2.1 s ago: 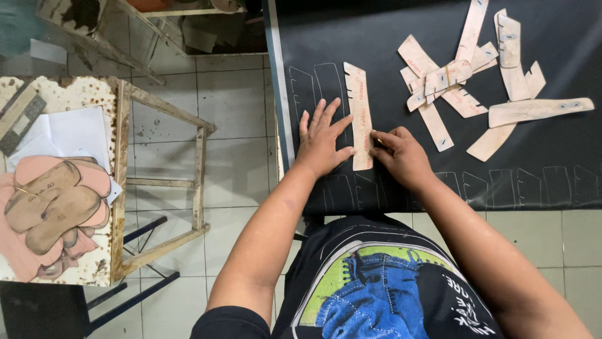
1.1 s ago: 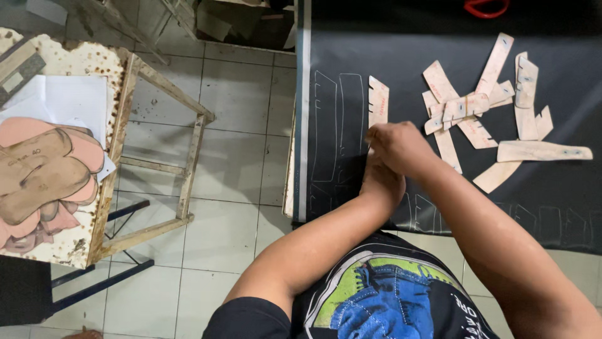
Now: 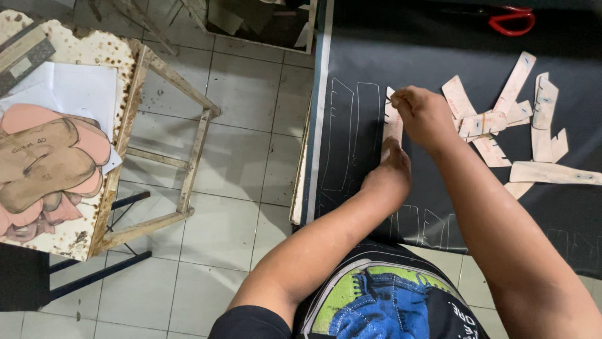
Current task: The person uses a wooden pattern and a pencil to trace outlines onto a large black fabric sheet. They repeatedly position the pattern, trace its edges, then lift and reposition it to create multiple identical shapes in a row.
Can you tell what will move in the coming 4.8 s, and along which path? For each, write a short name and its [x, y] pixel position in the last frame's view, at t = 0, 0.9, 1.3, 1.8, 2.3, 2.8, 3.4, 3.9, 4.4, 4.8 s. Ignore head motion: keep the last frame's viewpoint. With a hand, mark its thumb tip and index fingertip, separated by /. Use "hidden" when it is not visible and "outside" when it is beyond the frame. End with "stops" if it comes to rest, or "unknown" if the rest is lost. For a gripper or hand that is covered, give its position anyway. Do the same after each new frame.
notched wooden pattern with red writing: [392, 137] [392, 137] [394, 139] [397, 146] [395, 150] [393, 149] [397, 151] [408, 153] [403, 152] [442, 141]
thin pencil: [393, 98] [395, 82] [413, 100] [411, 177] [401, 205] [388, 184] [430, 184] [431, 182] [433, 180] [442, 184]
left hand: [404, 161]/[390, 139] [394, 170]/[390, 143] [393, 172]/[395, 159] [391, 176]/[397, 159] [391, 185]/[399, 149] [385, 159]/[393, 154] [404, 176]/[389, 167] [411, 198]/[404, 162] [402, 191]/[396, 155] [428, 173]/[431, 159]
right hand: [394, 99]/[396, 95] [395, 83]/[396, 79] [416, 98]/[417, 94] [415, 184]/[414, 177] [404, 213]/[405, 207] [389, 189]/[389, 185] [424, 188]/[407, 187] [464, 151]/[469, 131] [430, 189]/[419, 184] [431, 195]/[424, 187]

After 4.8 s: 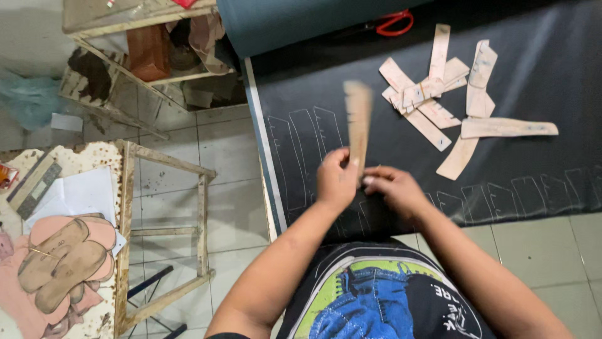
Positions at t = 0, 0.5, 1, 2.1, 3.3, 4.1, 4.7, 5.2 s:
notched wooden pattern with red writing: [358, 132] [359, 147] stops
thin pencil: [379, 168] [390, 168] [381, 173] [379, 173] [379, 173] [348, 157] [335, 101] [355, 93]
left hand: [353, 162]/[352, 149] [355, 176]/[347, 139] [358, 187]/[349, 146] [359, 188]/[348, 147] [359, 187]/[355, 152] [377, 192]/[372, 185] [368, 176]/[363, 162] [369, 177]/[365, 166]
right hand: [371, 181]/[366, 176] [374, 177]/[374, 174] [374, 181]/[375, 173] [374, 189]/[373, 166] [374, 188]/[373, 167] [345, 156]/[349, 154] [334, 101]/[336, 99] [355, 95]/[354, 91]

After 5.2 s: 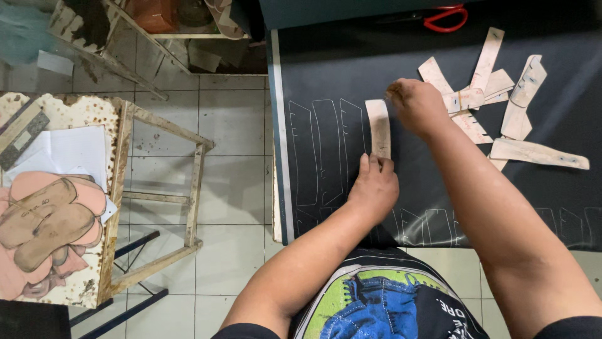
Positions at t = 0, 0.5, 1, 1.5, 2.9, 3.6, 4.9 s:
notched wooden pattern with red writing: [381, 149] [383, 151] [380, 154] [379, 154] [382, 156] [372, 147] [419, 156]
thin pencil: [389, 92] [398, 175] [394, 200] [380, 210] [379, 175] [392, 160] hidden
left hand: [386, 186]/[384, 173] [380, 186]/[383, 179] [377, 190]/[383, 165] [375, 185]/[380, 163] [373, 164]/[380, 166] [354, 162]/[348, 136] [408, 192]/[406, 156]
right hand: [389, 94]/[389, 89] [402, 180]/[401, 174] [397, 208]/[397, 202] [383, 215]/[381, 208] [381, 178]/[382, 173] [382, 166]/[387, 159] [429, 201]/[434, 169]

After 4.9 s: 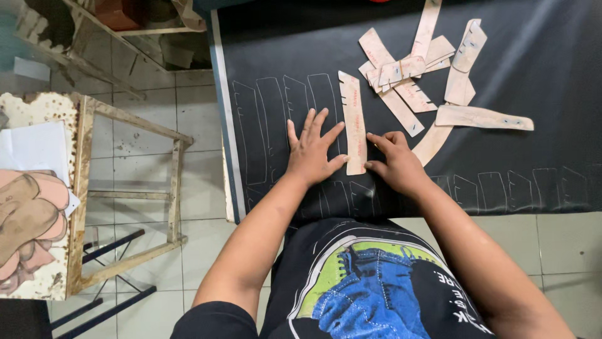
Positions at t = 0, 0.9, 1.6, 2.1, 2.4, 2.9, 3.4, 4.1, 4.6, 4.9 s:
notched wooden pattern with red writing: [355, 123] [354, 124] [354, 124] [352, 121] [353, 120] [351, 117] stops
thin pencil: hidden hidden hidden hidden [343, 128] [341, 94] [341, 85] [337, 67] [344, 58] [355, 72]
left hand: [347, 160]/[342, 124] [347, 159]/[344, 130] [349, 159]/[346, 129] [363, 156]/[354, 140] [374, 165]/[372, 157] [367, 149]/[352, 132] [365, 145]/[348, 129] [361, 151]/[354, 142] [359, 152]/[354, 147] [355, 154]/[353, 150]
right hand: [368, 167]/[372, 136] [368, 168]/[368, 137] [368, 168]/[368, 138] [369, 121]/[371, 118] [341, 127]/[344, 125] [343, 94]/[342, 90] [340, 85]/[340, 81] [335, 68]/[339, 63] [342, 61]/[345, 58] [355, 71]/[358, 67]

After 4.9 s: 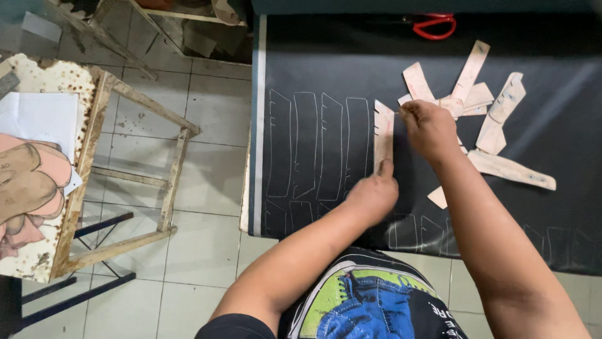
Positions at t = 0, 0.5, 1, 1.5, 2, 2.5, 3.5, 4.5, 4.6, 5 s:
notched wooden pattern with red writing: [384, 150] [385, 156] [386, 157] [385, 156] [385, 158] [392, 156] [392, 151] [395, 158] stops
thin pencil: [401, 112] [397, 204] [382, 213] [385, 185] hidden hidden [442, 74] [526, 161] hidden hidden
rubber-banded bundle of wooden patterns: [449, 106] [449, 106] [449, 106] [449, 106] [449, 106] [449, 106] [434, 74] [435, 58] stops
long tapered wooden pattern: [512, 170] [512, 170] [512, 170] [512, 170] [512, 170] [512, 170] hidden [501, 177] [509, 164] [525, 143]
curved wooden pattern: [468, 168] [468, 168] [468, 168] [468, 168] [468, 168] [496, 148] [498, 136] stops
angled wooden pattern with blue marks: [500, 114] [500, 114] [500, 114] [500, 114] [500, 114] [500, 114] [500, 114] [500, 114] [500, 114] [511, 102]
left hand: [384, 191]/[381, 185] [380, 193]/[385, 180] [379, 195]/[383, 172] [376, 167]/[379, 169] [380, 182]/[384, 161] [389, 179]/[395, 153] [391, 175]/[394, 148] [393, 182]/[399, 155] stops
right hand: [402, 112]/[405, 107] [402, 211]/[401, 206] [389, 221]/[388, 214] [383, 190]/[383, 185] [415, 206]/[430, 181] [442, 174]/[462, 158] [432, 85]/[449, 54] [501, 171]/[524, 162] [514, 152]/[529, 154] [527, 133]/[546, 124]

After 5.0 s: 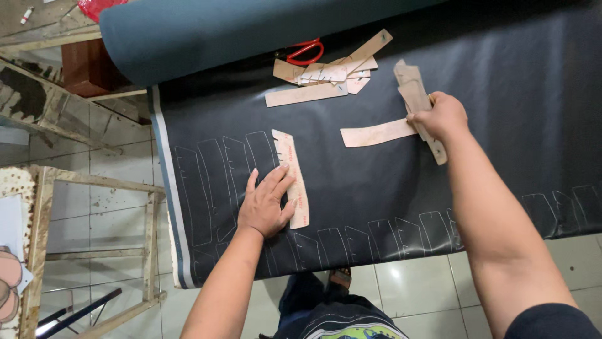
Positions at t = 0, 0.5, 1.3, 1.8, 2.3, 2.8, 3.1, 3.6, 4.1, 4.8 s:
notched wooden pattern with red writing: [293, 179] [293, 178] [287, 174] [296, 109] [311, 175] [308, 178] stops
thin pencil: hidden hidden [290, 139] [311, 173] [335, 211] [334, 205] [334, 206] hidden hidden hidden
long tapered wooden pattern: [425, 127] [405, 126] [394, 91] stops
curved wooden pattern: [388, 132] [388, 127] [379, 86] stops
angled wooden pattern with blue marks: [412, 91] [395, 118] [365, 81] stops
left hand: [294, 203]/[292, 176] [293, 202]/[291, 175] [286, 199]/[277, 166] [284, 204]/[273, 168] [294, 213]/[288, 177] [306, 221]/[300, 184] stops
right hand: [409, 120]/[426, 107] [406, 142]/[413, 115] [282, 150]/[286, 127] [309, 126]/[310, 119] [336, 215]/[328, 200] [327, 217]/[322, 192] [327, 217]/[321, 192] [326, 213]/[321, 189] [326, 214]/[320, 190] [325, 217]/[320, 190]

